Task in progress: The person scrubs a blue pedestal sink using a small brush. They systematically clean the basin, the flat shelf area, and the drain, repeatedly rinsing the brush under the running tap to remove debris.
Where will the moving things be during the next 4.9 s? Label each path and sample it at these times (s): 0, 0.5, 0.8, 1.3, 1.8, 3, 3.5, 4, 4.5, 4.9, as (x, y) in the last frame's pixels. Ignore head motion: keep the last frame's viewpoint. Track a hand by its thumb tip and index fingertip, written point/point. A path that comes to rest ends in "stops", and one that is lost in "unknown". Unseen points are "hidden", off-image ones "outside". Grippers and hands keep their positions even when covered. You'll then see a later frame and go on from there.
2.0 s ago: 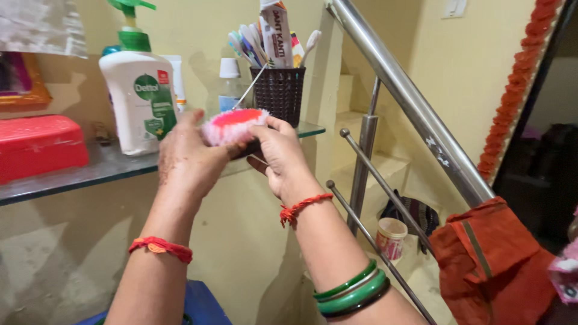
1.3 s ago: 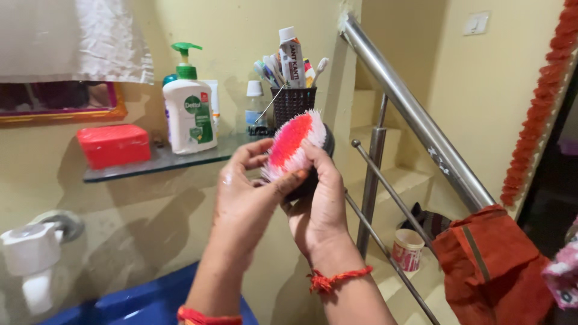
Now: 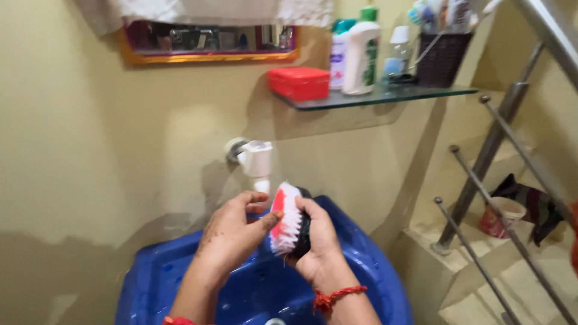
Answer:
black oval scrub brush with red and white bristles: (290, 220) (226, 275) (209, 278) (208, 274) (218, 276) (229, 255) (201, 262) (237, 247) (252, 246) (217, 277)
left hand: (277, 216)/(263, 198) (208, 245)/(203, 235) (197, 266)/(188, 252) (183, 281)/(185, 263) (171, 280)/(176, 273) (191, 274)/(194, 266) (175, 271)/(182, 265) (174, 274)/(181, 266) (175, 276)/(184, 268) (172, 283)/(183, 270)
right hand: (301, 199)/(287, 205) (216, 267)/(226, 253) (211, 305)/(203, 275) (216, 298)/(201, 273) (237, 298)/(207, 276) (228, 281)/(224, 250) (200, 287)/(191, 257) (230, 269)/(230, 238) (244, 267)/(245, 237) (219, 304)/(208, 274)

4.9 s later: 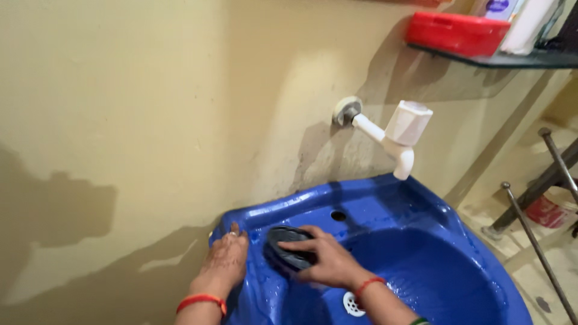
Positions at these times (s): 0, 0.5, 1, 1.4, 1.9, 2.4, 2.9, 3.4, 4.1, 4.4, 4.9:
black oval scrub brush with red and white bristles: (293, 250) (294, 253) (276, 252) (287, 284) outside (283, 322) (275, 295) (245, 244) (247, 263) (234, 247) (235, 253)
left hand: (232, 250)/(241, 237) (232, 259)/(242, 237) (236, 267)/(244, 243) (248, 321)/(244, 275) outside outside/(226, 281) (215, 265)/(235, 223) (187, 251)/(218, 207) (124, 271)/(164, 217) (135, 278)/(174, 223) (141, 274)/(175, 223)
right hand: (298, 279)/(281, 245) (305, 283)/(282, 248) (278, 277)/(267, 238) (279, 313)/(278, 262) outside outside/(270, 313) outside/(264, 299) (257, 256)/(236, 260) (255, 269)/(252, 258) (230, 263)/(237, 253) (254, 260)/(231, 265)

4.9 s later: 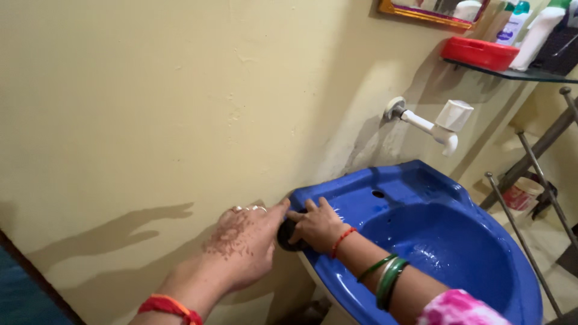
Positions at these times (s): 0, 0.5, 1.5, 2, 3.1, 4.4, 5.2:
black oval scrub brush with red and white bristles: (293, 232) (300, 240) (374, 303) (337, 269) (332, 222) (314, 219) (299, 245)
left hand: (267, 236)/(282, 198) (286, 242)/(293, 206) (320, 288)/(328, 242) (296, 259)/(301, 220) (280, 210)/(289, 183) (293, 210)/(293, 203) (286, 218)/(287, 208)
right hand: (310, 236)/(289, 243) (318, 246)/(296, 255) outside/(363, 305) (351, 300)/(326, 275) (332, 231)/(324, 211) (315, 247)/(302, 219) (298, 254)/(301, 244)

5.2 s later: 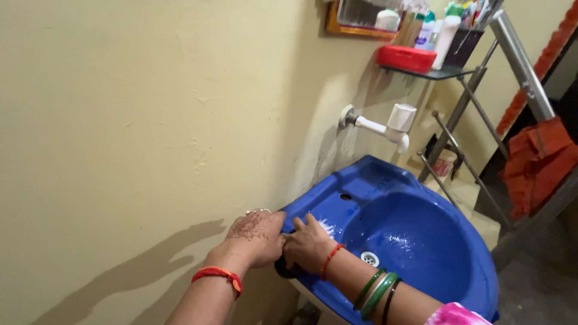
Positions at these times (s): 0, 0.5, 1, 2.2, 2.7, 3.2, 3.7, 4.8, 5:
black oval scrub brush with red and white bristles: (291, 258) (355, 281) (359, 243) (347, 249) (339, 247) (335, 239) (312, 235) (325, 215) (311, 225)
left hand: (279, 239)/(277, 228) (297, 260)/(289, 243) (318, 231)/(315, 207) (314, 253)/(299, 244) (297, 248)/(299, 248) (301, 252)/(300, 234) (290, 230)/(288, 226) (285, 238)/(286, 235) (291, 240)/(291, 236)
right hand: (292, 268)/(292, 256) (381, 290)/(353, 291) (354, 253)/(354, 233) (359, 264)/(336, 243) (354, 267)/(328, 240) (348, 261)/(326, 231) (309, 243)/(307, 225) (323, 230)/(320, 207) (318, 243)/(310, 218)

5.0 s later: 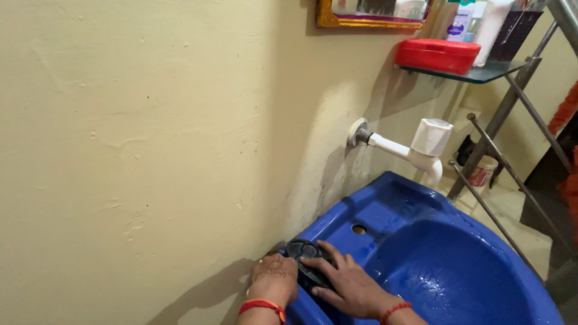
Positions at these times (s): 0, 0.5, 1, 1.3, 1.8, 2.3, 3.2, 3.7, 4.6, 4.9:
black oval scrub brush with red and white bristles: (309, 265) (314, 265) (316, 270) (317, 265) (334, 280) (332, 282) outside outside outside outside
left hand: (284, 283)/(285, 276) (277, 290)/(275, 265) (281, 300)/(280, 260) (280, 289)/(281, 255) (283, 302)/(287, 275) (288, 306)/(294, 271) outside outside/(342, 320) outside outside
right hand: (317, 289)/(308, 256) (329, 293)/(308, 260) (327, 293)/(307, 258) (331, 292)/(309, 257) (356, 310)/(324, 276) (343, 313)/(319, 272) outside outside outside outside

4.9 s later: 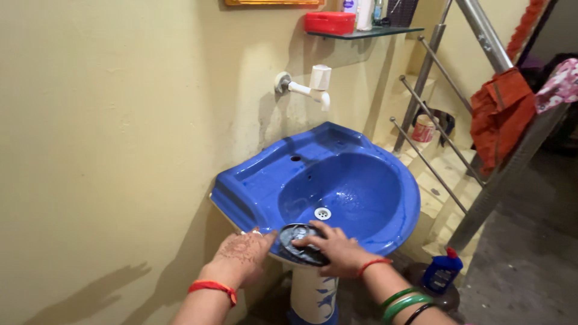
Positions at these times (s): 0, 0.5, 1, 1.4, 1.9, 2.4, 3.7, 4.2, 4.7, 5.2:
black oval scrub brush with red and white bristles: (305, 245) (287, 237) (271, 204) (263, 187) (274, 181) (261, 185) (268, 168) (271, 169) (271, 170) (266, 166)
left hand: (255, 265)/(270, 234) (238, 245)/(254, 218) (241, 207)/(255, 193) (251, 204)/(250, 174) (269, 206)/(245, 181) (262, 221)/(227, 187) (262, 223)/(233, 194) (261, 225)/(230, 181) (261, 225)/(229, 169) (259, 228)/(229, 171)
right hand: (325, 277)/(299, 245) (305, 268)/(277, 233) (265, 232)/(258, 197) (257, 199)/(252, 178) (276, 204)/(264, 179) (264, 201)/(256, 181) (260, 182)/(264, 160) (266, 189)/(265, 168) (262, 186)/(265, 166) (265, 186)/(261, 163)

